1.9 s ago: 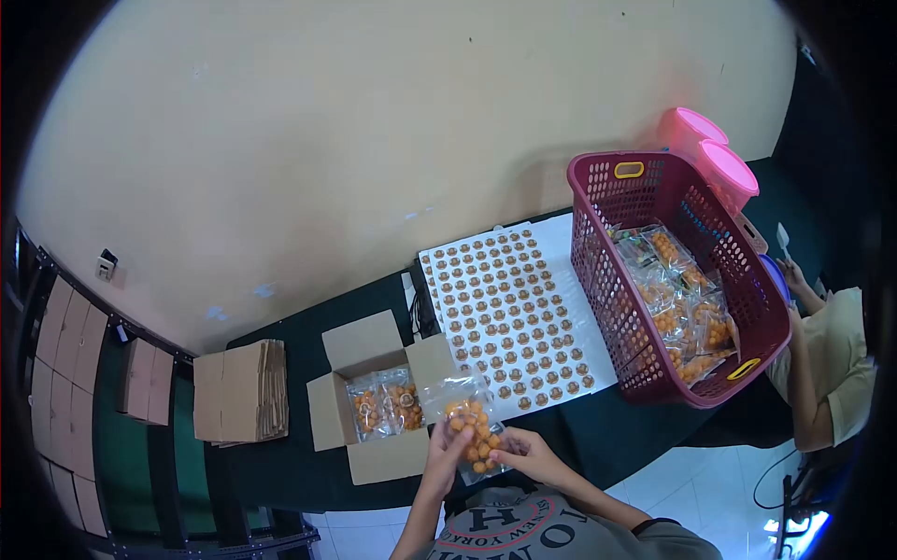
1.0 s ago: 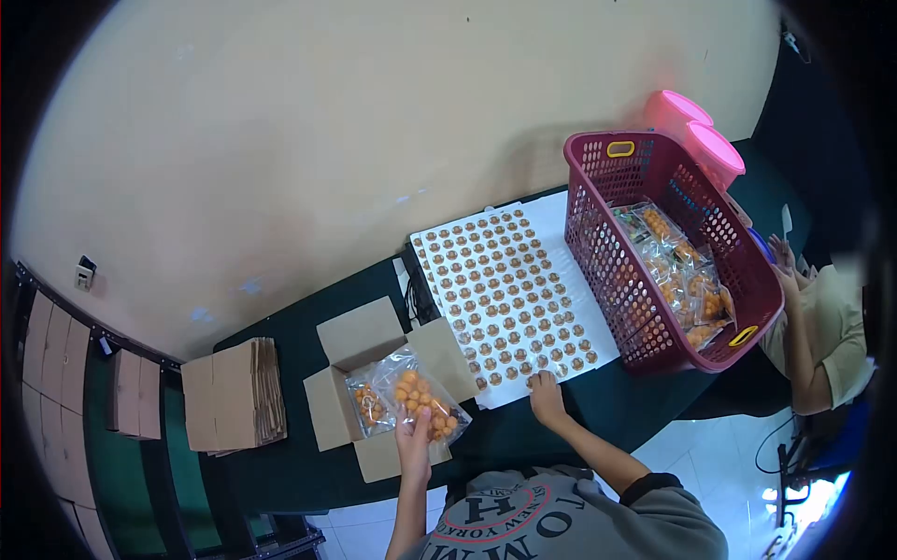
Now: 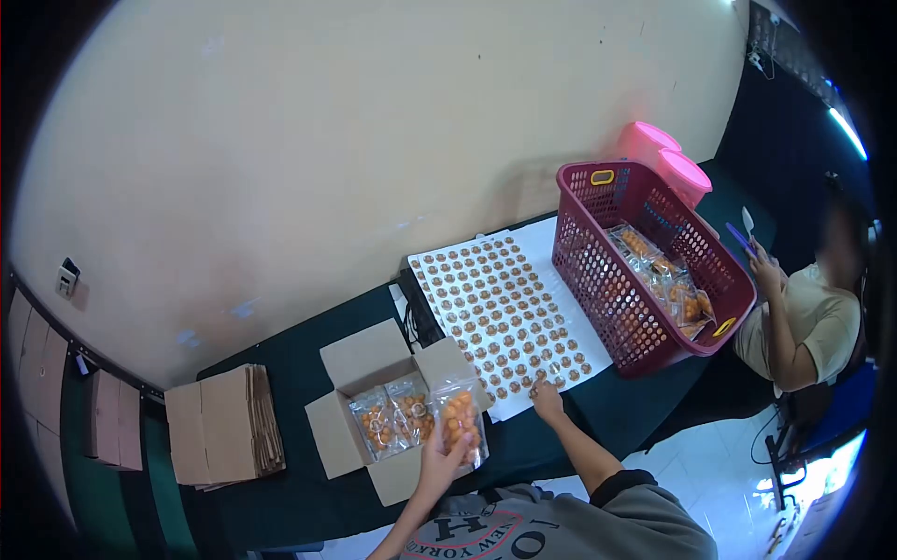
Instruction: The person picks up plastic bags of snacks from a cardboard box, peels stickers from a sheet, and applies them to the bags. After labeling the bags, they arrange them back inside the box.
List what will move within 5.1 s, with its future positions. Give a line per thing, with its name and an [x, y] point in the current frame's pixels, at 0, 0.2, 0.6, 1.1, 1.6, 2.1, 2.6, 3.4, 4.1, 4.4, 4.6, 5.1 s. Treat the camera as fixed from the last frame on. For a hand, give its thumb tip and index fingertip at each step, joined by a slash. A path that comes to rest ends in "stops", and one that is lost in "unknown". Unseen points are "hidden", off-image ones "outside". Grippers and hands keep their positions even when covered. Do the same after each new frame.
clear zip bag of orange snack balls: [458, 420] [451, 438] [413, 459] [371, 471] [381, 479] [380, 465] [376, 457] [373, 460] [356, 454] [354, 451] [355, 453] [347, 447]
left hand: [467, 436]/[456, 414] [459, 454]/[450, 431] [421, 474]/[409, 453] [379, 485]/[366, 467] [389, 493]/[377, 475] [389, 478]/[379, 460] [384, 465]/[374, 451] [382, 472]/[370, 455] [367, 465]/[353, 449] [363, 463]/[353, 447] [364, 465]/[354, 449] [356, 460]/[345, 445]

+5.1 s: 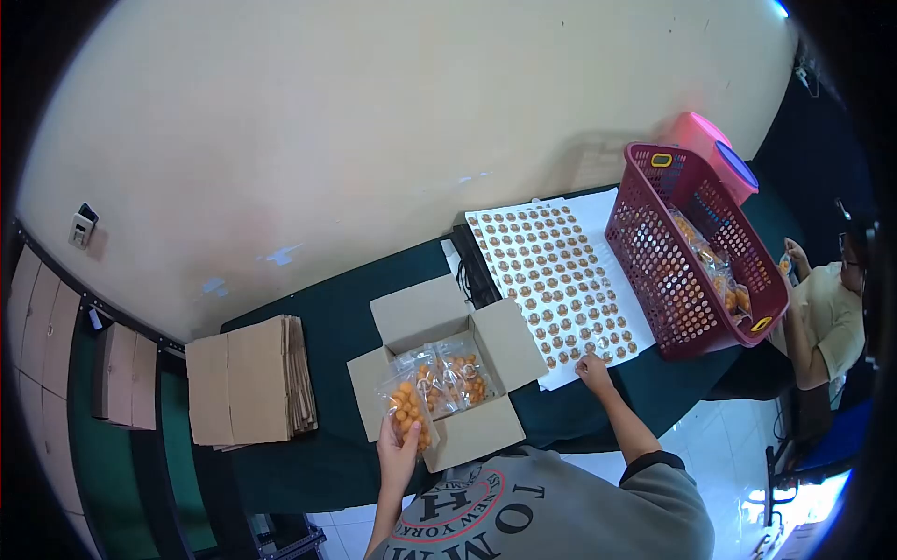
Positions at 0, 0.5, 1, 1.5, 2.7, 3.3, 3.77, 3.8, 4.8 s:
clear zip bag of orange snack balls: [406, 410] [405, 414] [393, 393] [420, 379] [433, 375] [438, 386] stops
round orange logo sticker: [580, 364] [578, 367] [582, 375] [584, 377] [443, 389] [443, 398] stops
left hand: [416, 424]/[403, 407] [416, 427]/[403, 409] [405, 413]/[386, 393] [431, 397]/[414, 374] [430, 390]/[417, 369] [426, 396]/[419, 377] [436, 407]/[419, 383] stops
right hand: [576, 370]/[580, 368] [577, 370]/[581, 368] [585, 366]/[586, 371] [586, 368]/[585, 373] [458, 384]/[455, 375] unknown

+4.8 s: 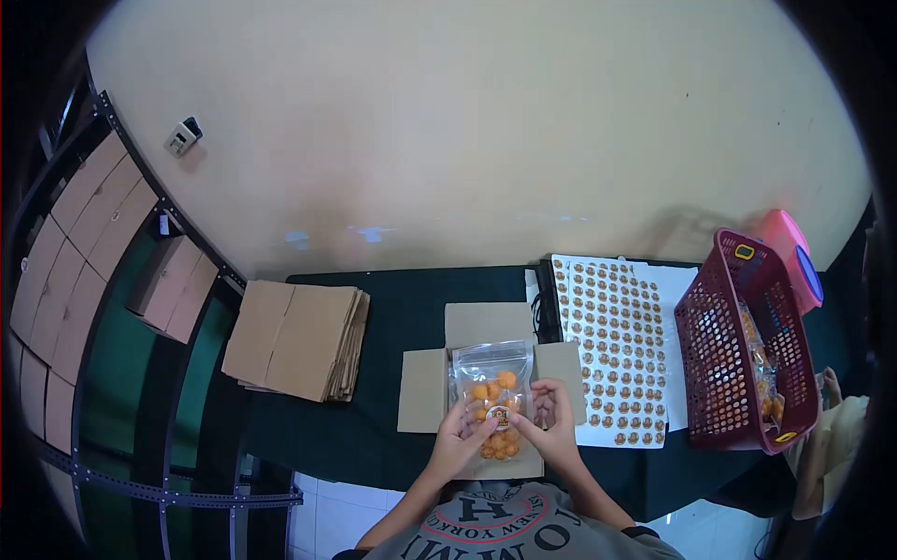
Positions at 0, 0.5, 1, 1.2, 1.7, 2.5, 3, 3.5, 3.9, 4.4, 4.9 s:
clear zip bag of orange snack balls: [495, 400] [504, 396] [505, 401] [512, 397] [503, 399] [506, 402] [511, 404] [507, 392] [509, 388] [506, 395] [515, 395]
round orange logo sticker: [499, 416] [508, 411] [507, 414] [511, 413] [502, 414] [505, 418] [512, 418] [506, 403] [511, 401] [507, 407] [516, 411]
left hand: [493, 421]/[482, 390] [503, 409]/[498, 386] [495, 415]/[497, 395] [503, 417]/[501, 392] [494, 413]/[492, 392] [501, 408]/[500, 394] [506, 421]/[504, 404] [498, 418]/[492, 394] [502, 417]/[495, 393] [494, 416]/[490, 397] [503, 420]/[498, 399]

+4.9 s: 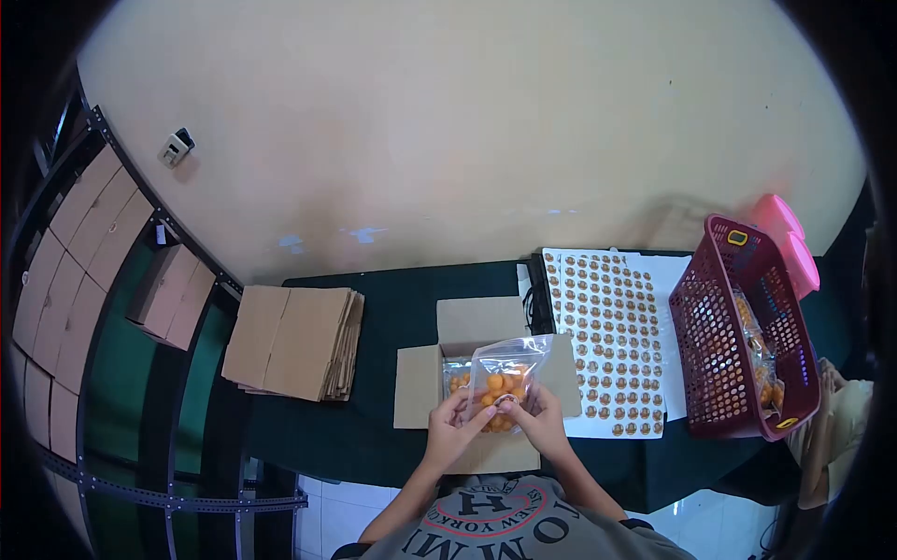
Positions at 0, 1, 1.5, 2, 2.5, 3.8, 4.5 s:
clear zip bag of orange snack balls: [503, 386] [491, 396] [476, 410] [412, 389] [415, 394] [466, 419] [408, 394]
left hand: [491, 411]/[486, 391] [453, 371]/[455, 371] [475, 386]/[476, 385] [397, 357]/[397, 362] [386, 357]/[390, 364] [461, 401]/[464, 400] [373, 359]/[386, 371]
right hand: [506, 405]/[507, 382] [497, 409]/[505, 389] [481, 397]/[487, 393] [426, 398]/[444, 393] [438, 421]/[452, 416] [471, 409]/[482, 395] [435, 424]/[451, 422]

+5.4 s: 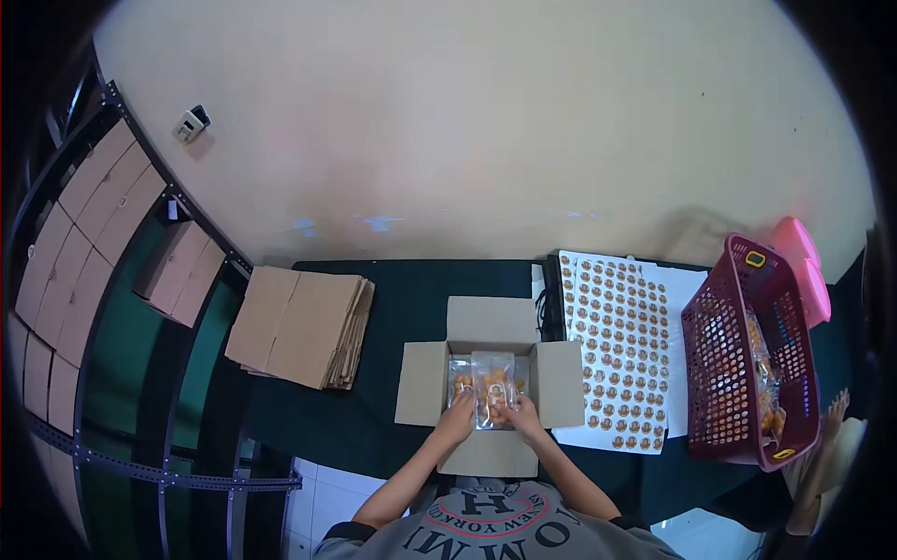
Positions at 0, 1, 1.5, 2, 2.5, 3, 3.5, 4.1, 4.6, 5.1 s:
clear zip bag of orange snack balls: hidden hidden hidden [769, 418] [762, 416] [787, 365] [573, 412] [509, 377] [514, 391] [507, 380]
left hand: [472, 409]/[475, 392] [473, 410]/[479, 391] [475, 409]/[480, 394] [470, 393]/[471, 381] [476, 399]/[477, 389] [481, 403]/[483, 393] [536, 440]/[541, 395] [501, 408]/[507, 395] [505, 419]/[508, 431] [500, 420]/[504, 421]
right hand: [495, 406]/[501, 401] [487, 410]/[499, 383] [645, 376]/[644, 384] [786, 413]/[791, 415] [774, 425]/[779, 420] [804, 393]/[816, 390] [614, 397]/[620, 376] [530, 415]/[541, 396] [532, 411]/[534, 405] [521, 415]/[518, 405]

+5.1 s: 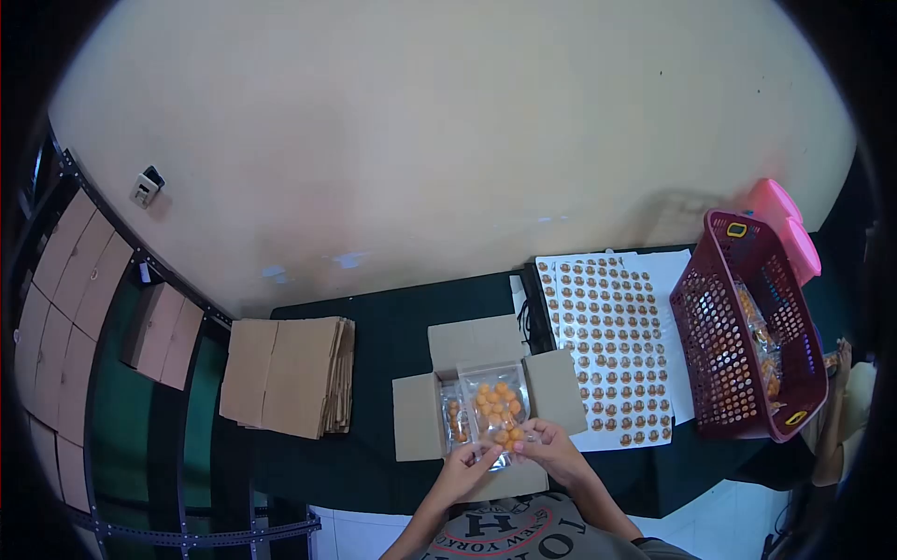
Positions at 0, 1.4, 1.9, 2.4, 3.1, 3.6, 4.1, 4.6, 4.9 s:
clear zip bag of orange snack balls: [499, 410] [454, 432] [471, 435] [474, 438] stops
left hand: [499, 452]/[503, 449] [448, 441]/[451, 430] [466, 446]/[468, 434] [466, 446]/[468, 437] [472, 448]/[470, 435] stops
right hand: [519, 445]/[515, 433] [623, 431]/[633, 423] [617, 441]/[624, 442] stops

